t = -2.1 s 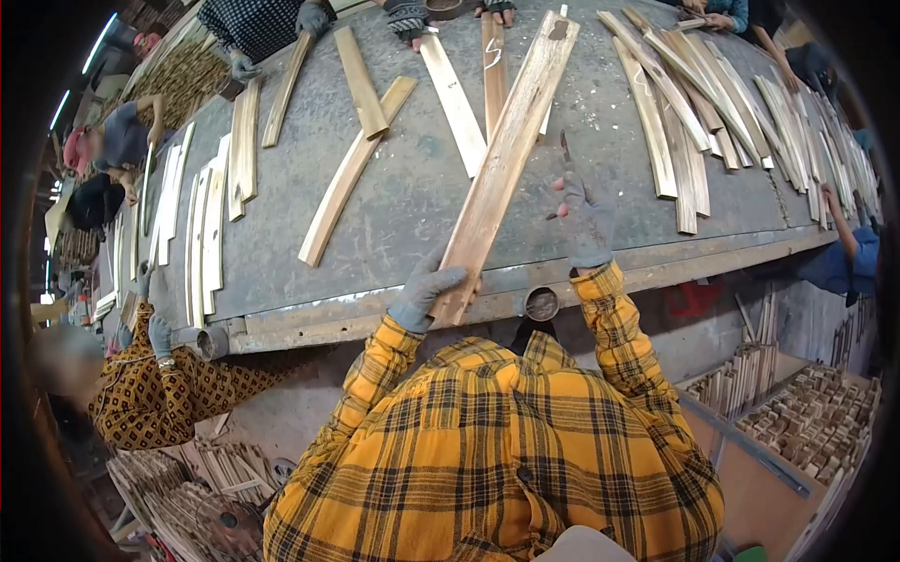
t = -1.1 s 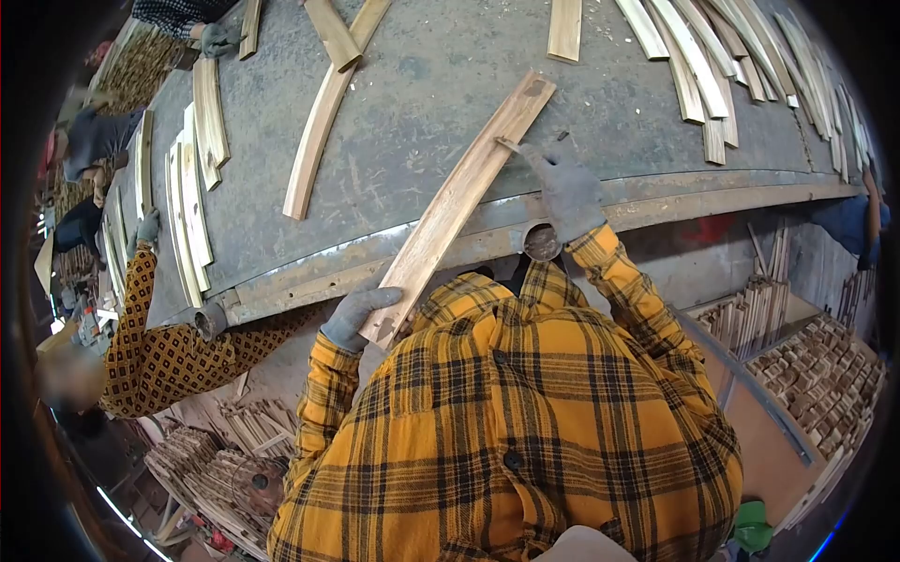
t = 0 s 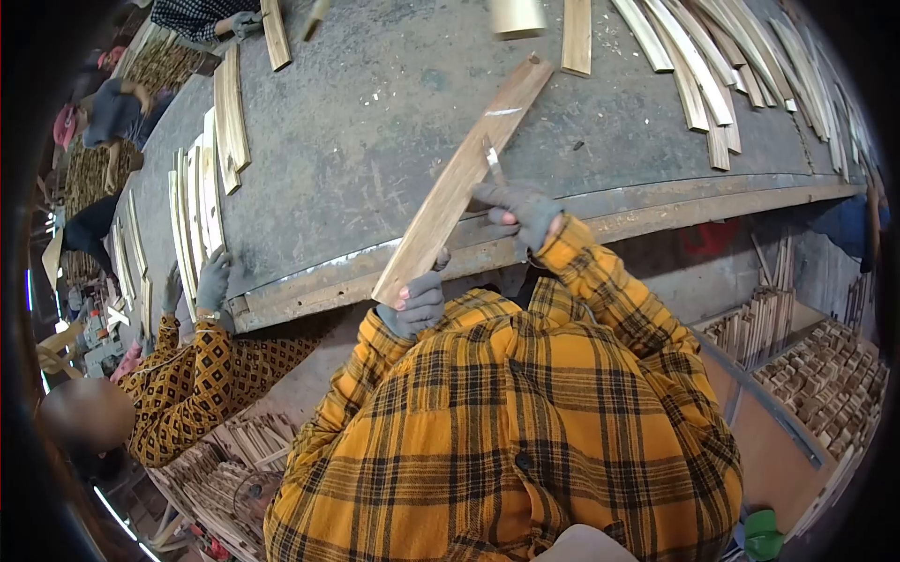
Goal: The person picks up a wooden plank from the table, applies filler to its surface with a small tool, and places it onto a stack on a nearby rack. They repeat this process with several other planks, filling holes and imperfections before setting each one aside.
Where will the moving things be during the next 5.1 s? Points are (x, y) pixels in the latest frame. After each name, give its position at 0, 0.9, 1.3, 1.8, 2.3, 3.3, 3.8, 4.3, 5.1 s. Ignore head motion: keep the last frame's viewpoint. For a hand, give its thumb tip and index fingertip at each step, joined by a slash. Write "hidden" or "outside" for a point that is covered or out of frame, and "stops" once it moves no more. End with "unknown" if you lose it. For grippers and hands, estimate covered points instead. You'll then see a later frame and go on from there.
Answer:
narrow metal putty knife: (495, 166) hidden hidden hidden hidden hidden (481, 182) (451, 222) (393, 214)
brown wooden plank with patched end: (458, 180) (688, 66) (679, 33) (659, 21) stops
tan wooden plank with edge knot: hidden hidden hidden outside outside (533, 30) (439, 104) (402, 156) (364, 172)
left hand: (420, 269)/(450, 254) (386, 236)/(413, 236) (373, 232)/(385, 232) (310, 219)/(311, 213) (281, 256)/(280, 250) (340, 217)/(344, 211) (445, 159)/(458, 165) (392, 218)/(403, 224) (375, 217)/(390, 227)
right hand: (479, 189)/(478, 193) (717, 98)/(706, 107) (731, 54)/(735, 56) (673, 152)/(687, 151) (622, 65)/(646, 57) (603, 114)/(587, 110) (466, 207)/(459, 190) (473, 235)/(465, 218) (411, 234)/(417, 221)

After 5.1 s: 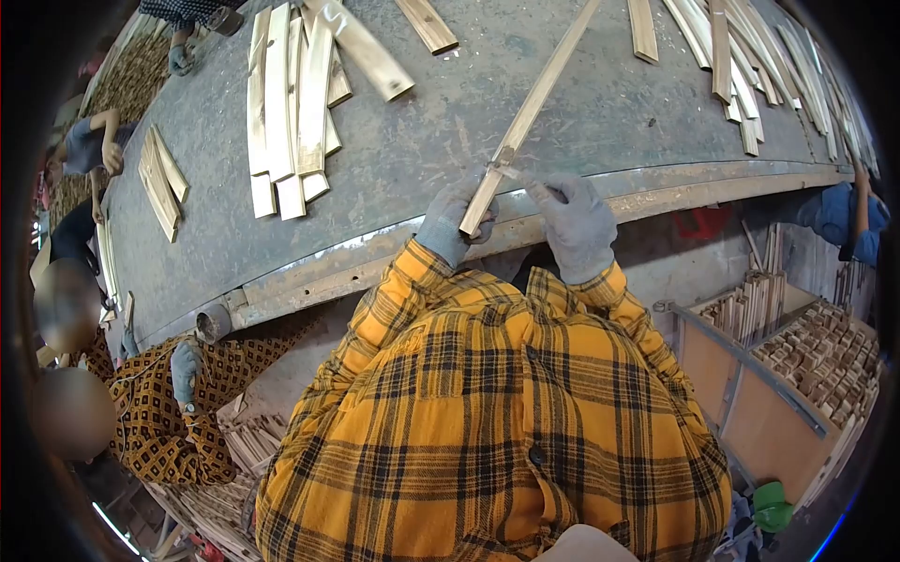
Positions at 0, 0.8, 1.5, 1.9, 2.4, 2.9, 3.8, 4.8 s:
narrow metal putty knife: (512, 173) (567, 110) (601, 74) (586, 118) hidden hidden hidden (633, 209)
tan wooden plank with edge knot: (527, 115) (559, 101) (637, 12) (679, 58) stops
pale cream wooden plank: hidden (315, 79) (332, 55) (337, 111) (543, 55) (616, 23) (682, 62) (682, 62)
wooden plank with chalk S and knot hole: hidden (344, 20) (344, 20) (344, 20) (344, 20) (380, 12) (409, 180) (565, 126)
left hand: (478, 176)/(493, 189) (489, 160)/(503, 160) (358, 122)/(342, 110) (370, 173)/(374, 140) (516, 113)/(500, 110) (432, 43)/(396, 50) (400, 180)/(439, 182) (535, 147)/(547, 155)
right hand: (534, 197)/(541, 183) (572, 127)/(561, 125) (598, 89)/(606, 81) (591, 139)/(590, 134) (561, 86)/(560, 77) (610, 62)/(615, 71) (580, 235)/(582, 226) (652, 231)/(647, 227)

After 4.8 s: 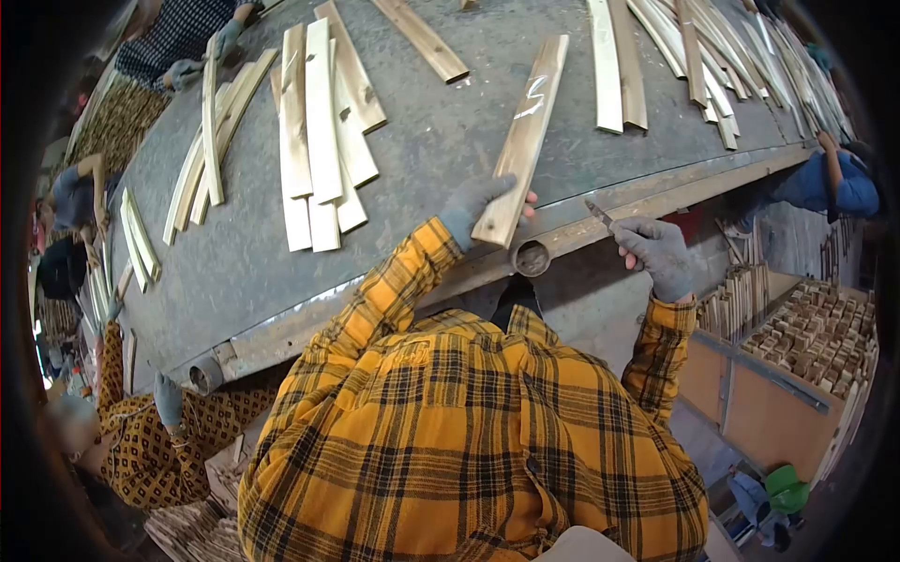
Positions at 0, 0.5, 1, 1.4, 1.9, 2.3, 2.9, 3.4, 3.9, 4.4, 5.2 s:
narrow metal putty knife: (600, 215) (594, 208) (554, 227) (528, 236) (501, 205) (504, 208) (499, 210) (494, 214) (497, 232) (512, 222) (494, 241)
wooden plank with chalk S and knot hole: (523, 140) (498, 105) (530, 130) (511, 139) (493, 113) (498, 125) (498, 121) (500, 122) (506, 123) (504, 130) (486, 136)
left hand: (508, 174)/(520, 181) (467, 167)/(494, 166) (496, 157)/(520, 163) (478, 147)/(513, 155) (465, 129)/(507, 139) (462, 137)/(503, 146) (461, 140)/(496, 148) (462, 143)/(496, 151) (470, 149)/(508, 159) (471, 148)/(517, 165) (462, 154)/(504, 171)
right hand: (620, 231)/(616, 230) (612, 221)/(604, 225) (575, 242)/(569, 242) (549, 260)/(546, 237) (535, 228)/(524, 204) (541, 236)/(528, 209) (533, 231)/(519, 207) (525, 234)/(514, 214) (529, 249)/(514, 229) (532, 245)/(526, 226) (525, 264)/(509, 237)

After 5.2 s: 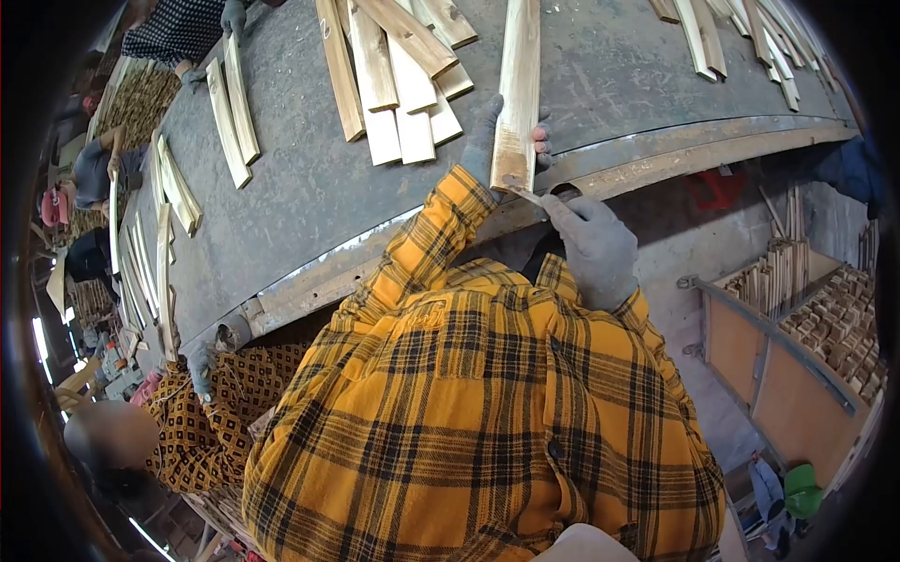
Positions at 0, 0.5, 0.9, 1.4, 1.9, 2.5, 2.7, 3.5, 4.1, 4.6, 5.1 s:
narrow metal putty knife: (530, 197) (549, 177) (591, 123) (573, 154) (551, 191) (582, 204) (579, 191) (605, 83) (614, 22) (535, 59) hidden
wooden plank with chalk S and knot hole: (517, 84) (521, 78) (527, 76) (541, 82) (543, 89) (553, 89) (554, 88) (667, 28) (715, 15) stops
reddish wooden plank with knots: (408, 31) (408, 31) (408, 31) (408, 31) (408, 31) (408, 31) (408, 31) outside (336, 62) (512, 0) (661, 17)
left hand: (493, 93)/(544, 113) (498, 92)/(551, 115) (496, 86)/(555, 112) (521, 94)/(574, 124) (518, 92)/(572, 127) (531, 93)/(580, 128) (530, 91)/(581, 125) (489, 12)/outside (434, 137)/(449, 120) (518, 152)/(534, 140) (514, 104)/(472, 70)
right hand: (564, 225)/(548, 194) (581, 210)/(565, 178) (599, 145)/(595, 136) (577, 86)/(580, 77) (592, 220)/(576, 195) (611, 213)/(608, 227) (604, 211)/(594, 192) (686, 32)/(684, 37) (608, 41)/(610, 51) (514, 84)/(522, 75) (662, 66)/(655, 65)

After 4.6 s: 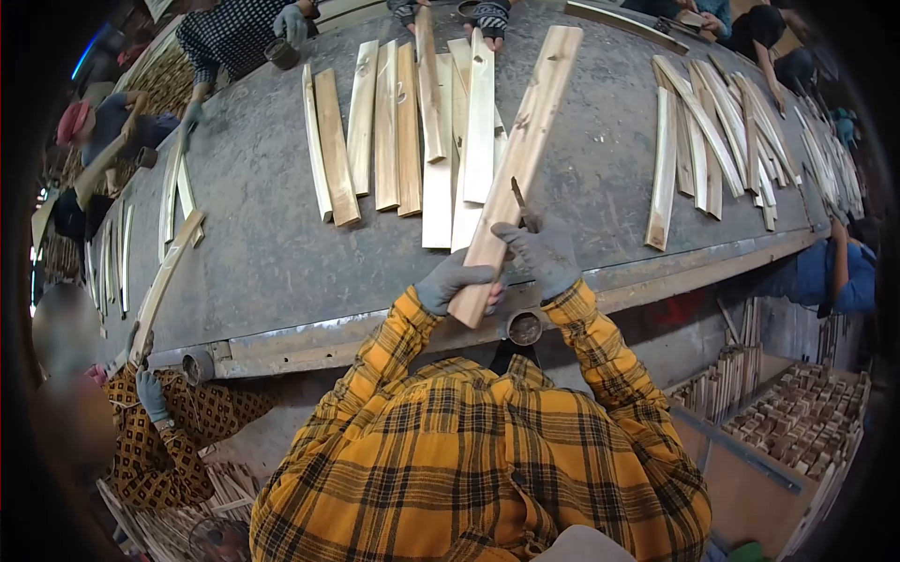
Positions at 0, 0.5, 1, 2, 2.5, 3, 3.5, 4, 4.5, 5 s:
narrow metal putty knife: (520, 201) hidden hidden hidden hidden (516, 226) (556, 201) (589, 181) (576, 183) (562, 185)
wooden plank with chalk S and knot hole: (662, 169) (662, 169) (662, 169) (623, 156) (630, 173) stops
reddish wooden plank with knots: (517, 171) (613, 174) (672, 168) (680, 177) stops
pale wooden plank with dark filler patches: (480, 115) (480, 115) (480, 115) (483, 149) (490, 186) (509, 203) (616, 168) stops
wooden plank with split end: (408, 129) (408, 129) (408, 129) (408, 129) (408, 129) (408, 129) (408, 129) (413, 155) (457, 189) (522, 172)
left hand: (495, 271)/(507, 264) (497, 233)/(472, 199) (458, 229)/(437, 202) (474, 237)/(465, 208) (462, 294)/(486, 277) (483, 293)/(504, 304) (460, 197)/(433, 183) (429, 221)/(435, 219) (468, 255)/(477, 257) (488, 187)/(494, 192)
right hand: (501, 220)/(508, 212) (616, 209)/(611, 207) (678, 179)/(693, 176) (635, 181)/(643, 172) (517, 222)/(513, 223) (504, 246)/(506, 239) (622, 196)/(619, 194) (574, 200)/(575, 195) (486, 215)/(483, 219) (540, 207)/(535, 212)

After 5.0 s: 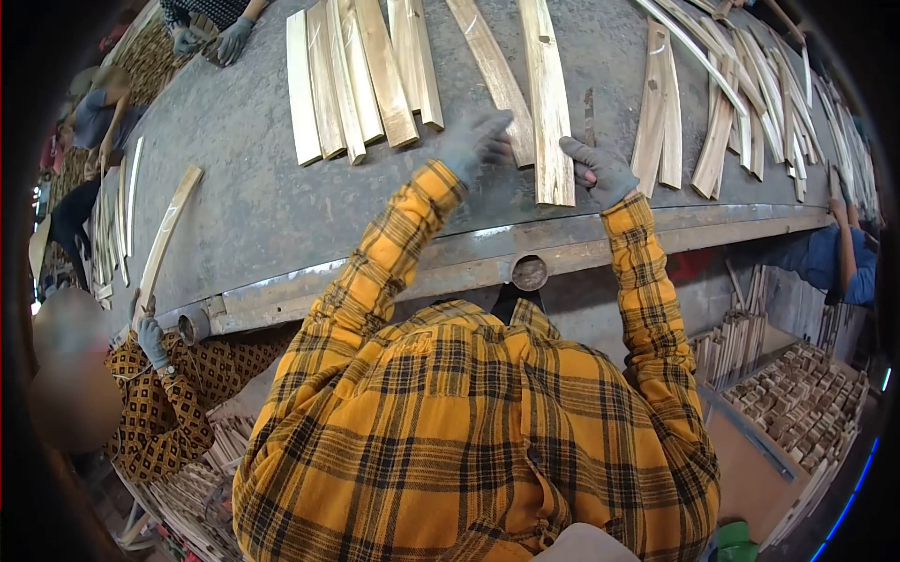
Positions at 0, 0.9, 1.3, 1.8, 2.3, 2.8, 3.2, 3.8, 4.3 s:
narrow metal putty knife: (589, 119) (562, 176) (560, 245) (547, 252) (533, 259) (501, 195) (502, 201) (521, 243) (534, 274)
wooden plank with split end: (548, 98) (516, 82) (421, 156) (433, 169) (435, 145) (397, 126) (393, 126) (383, 116) (388, 122)
left hand: (505, 114)/(511, 121) (544, 141)/(494, 118) (405, 114)/(436, 122) (399, 129)/(444, 133) (388, 116)/(440, 120) (347, 121)/(393, 105) (349, 122)/(387, 107) (381, 109)/(405, 102) (371, 114)/(405, 106)
right hand: (563, 140)/(557, 146) (533, 184)/(531, 186) (586, 255)/(584, 244) (549, 271)/(551, 265) (559, 269)/(554, 263) (512, 236)/(517, 214) (512, 234)/(516, 236) (555, 273)/(555, 269) (552, 286)/(550, 282)

